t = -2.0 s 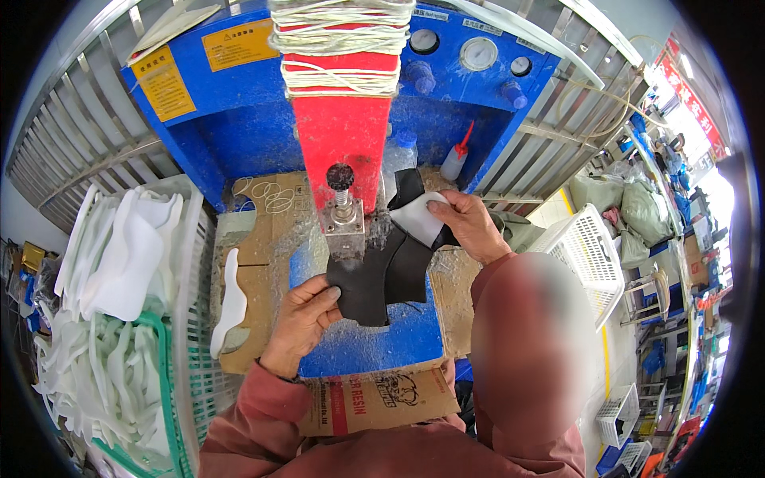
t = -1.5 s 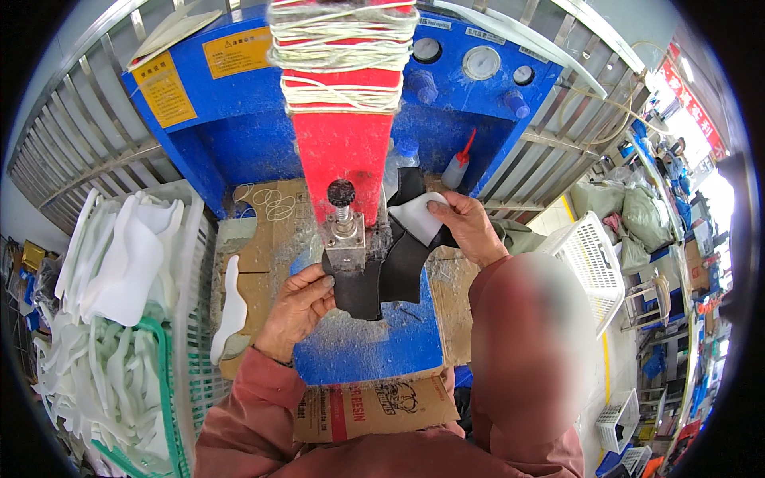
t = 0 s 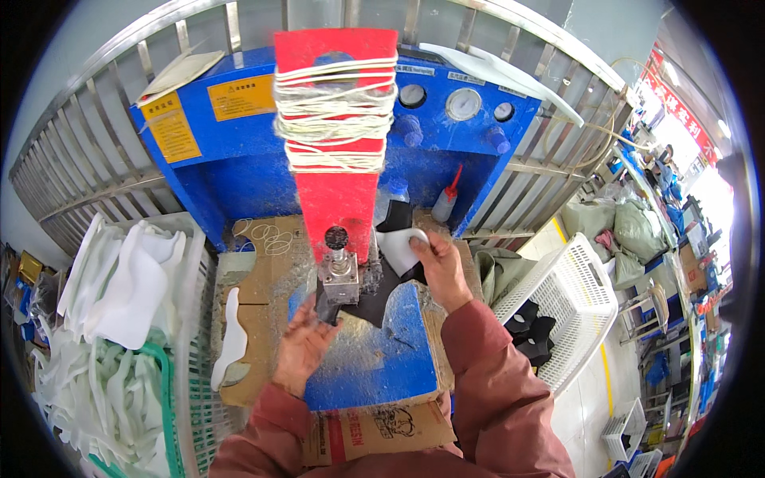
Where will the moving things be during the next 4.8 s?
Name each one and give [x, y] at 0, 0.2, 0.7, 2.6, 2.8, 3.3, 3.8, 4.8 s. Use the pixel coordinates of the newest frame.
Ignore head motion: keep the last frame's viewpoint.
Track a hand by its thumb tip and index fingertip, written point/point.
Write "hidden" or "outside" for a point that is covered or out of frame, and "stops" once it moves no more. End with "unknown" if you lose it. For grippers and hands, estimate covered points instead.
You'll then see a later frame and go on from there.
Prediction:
black shoe upper with white lining patch: [374, 277] [360, 298] [352, 316] [332, 289] [330, 286] [344, 278] [380, 272] [381, 278]
left hand: [310, 322]/[314, 297] [316, 347]/[313, 319] [293, 342]/[291, 333] [264, 278]/[271, 272] [271, 270]/[279, 267] [292, 251]/[302, 245] [306, 246]/[317, 242] [309, 255]/[318, 253]
right hand: [414, 242]/[408, 247] [407, 264]/[401, 267] [404, 292]/[399, 291] [400, 279]/[389, 273] [408, 279]/[397, 273] [429, 274]/[419, 265] [436, 270]/[427, 262] [430, 283]/[421, 277]

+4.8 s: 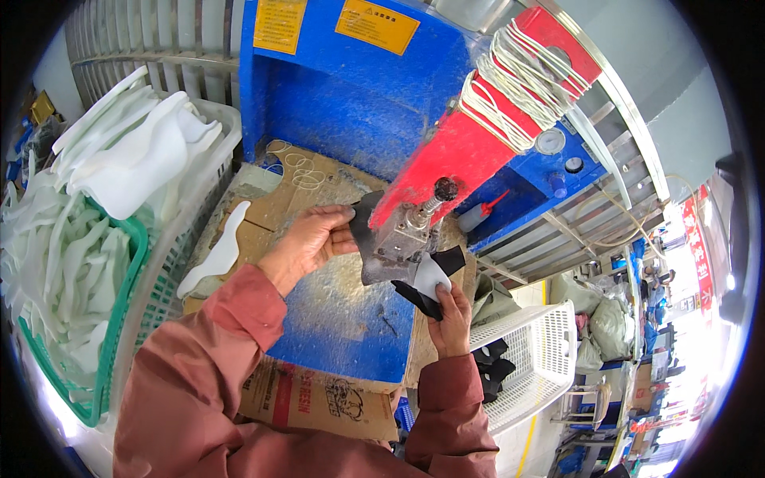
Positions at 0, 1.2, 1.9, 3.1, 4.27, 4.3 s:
black shoe upper with white lining patch: [404, 263] [402, 305] [388, 300] [500, 461] [417, 470] [417, 470]
left hand: [348, 210]/[356, 212] [353, 268]/[365, 264] [332, 268]/[345, 267] [295, 389]/[314, 365] [337, 390]/[343, 374] [336, 389]/[342, 374]
right hand: [444, 288]/[437, 279] [444, 328]/[438, 320] [434, 325]/[425, 318] outside [475, 453]/[481, 449] [478, 439]/[484, 435]

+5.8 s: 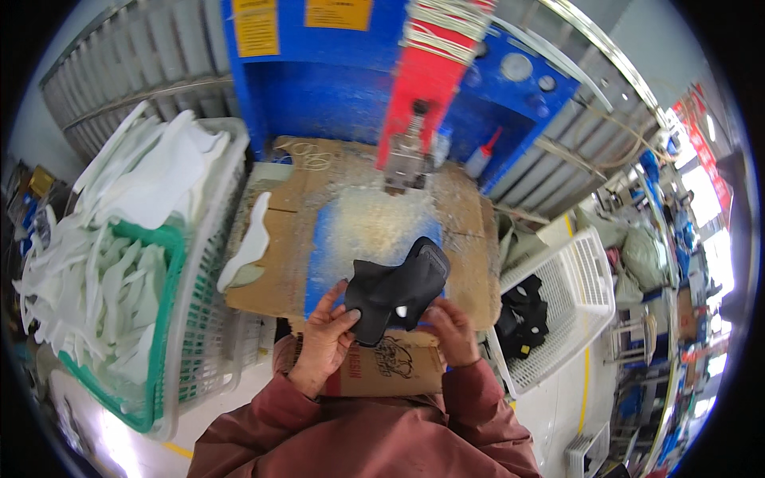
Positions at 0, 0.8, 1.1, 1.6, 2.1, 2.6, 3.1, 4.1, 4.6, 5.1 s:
black shoe upper with white lining patch: [394, 290] [404, 275] [402, 272] [409, 273] [434, 253] [374, 313] [387, 273] [384, 239] [391, 239] [406, 234]
left hand: [354, 314]/[349, 286] [348, 301]/[352, 281] [348, 301]/[350, 281] [347, 310]/[354, 288] [341, 319]/[345, 298] [338, 321]/[344, 295] [344, 294]/[343, 267] [334, 266]/[333, 245] [348, 260]/[346, 234] [366, 258]/[364, 231]
right hand: [432, 312]/[428, 301] [365, 310]/[377, 270] [375, 301]/[383, 271] [421, 286]/[428, 273] [428, 279]/[427, 266] [411, 306]/[406, 297] [436, 247]/[432, 249] [427, 189]/[424, 192] [439, 190]/[436, 192] [455, 191]/[450, 192]

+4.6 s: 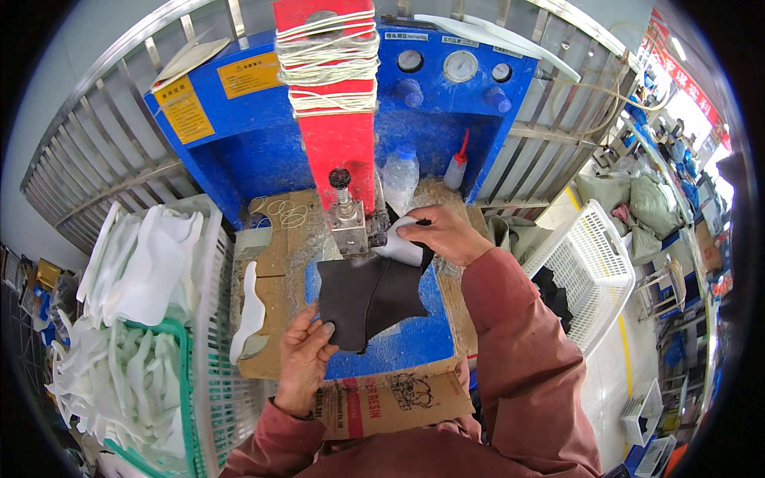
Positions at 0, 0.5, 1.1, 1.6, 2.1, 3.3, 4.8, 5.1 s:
black shoe upper with white lining patch: [377, 284] [389, 274] [389, 269] [387, 263] [387, 246] [390, 227] [332, 255] [332, 249]
left hand: [328, 328]/[322, 302] [345, 322]/[339, 295] [343, 318]/[339, 292] [339, 308]/[339, 283] [334, 284]/[334, 259] [310, 252]/[315, 231] [273, 257]/[278, 252] [271, 249]/[275, 244]
right hand: [404, 234]/[404, 234] [420, 231]/[418, 231] [422, 229]/[421, 229] [422, 219]/[422, 220] [423, 204]/[421, 202] [427, 192]/[423, 191] [396, 238]/[387, 231] [391, 232]/[381, 223]

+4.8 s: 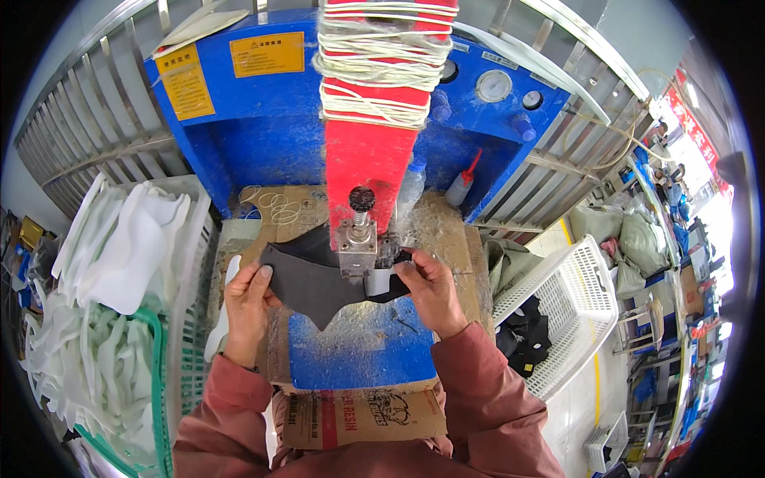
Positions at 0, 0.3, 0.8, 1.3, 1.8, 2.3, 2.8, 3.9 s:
black shoe upper with white lining patch: [331, 275] [332, 268] [338, 263] [358, 251] [386, 243] [387, 244] [396, 246] [426, 284]
left hand: [266, 269]/[271, 262] [263, 258]/[268, 252] [264, 252]/[272, 243] [289, 231]/[300, 223] [313, 217]/[325, 211] [312, 219]/[323, 215] [322, 223]/[328, 225] [346, 283]/[357, 273]
right hand: [402, 266]/[392, 257] [398, 259]/[388, 247] [399, 260]/[389, 250] [426, 253]/[415, 244] [446, 249]/[445, 251] [439, 254]/[434, 248] [438, 267]/[434, 268] [452, 310]/[451, 312]

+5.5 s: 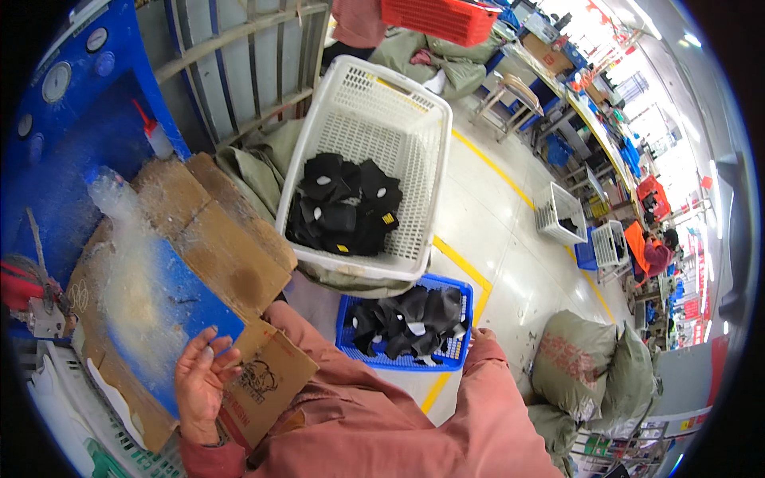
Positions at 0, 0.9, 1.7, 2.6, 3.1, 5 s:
black shoe upper with white patch and yellow sticker: [331, 217] [325, 176] hidden [105, 434] [94, 371] [66, 342]
left hand: [206, 349]/[210, 330] [201, 343]/[203, 328] [198, 368]/[207, 337] [151, 402]/[149, 384] [149, 383]/[142, 369] [141, 363]/[125, 338]
right hand: [471, 327]/[472, 331] [336, 197]/[337, 193] [246, 298]/[242, 290] [177, 306]/[177, 309] [132, 268]/[138, 265] [108, 229]/[116, 227]

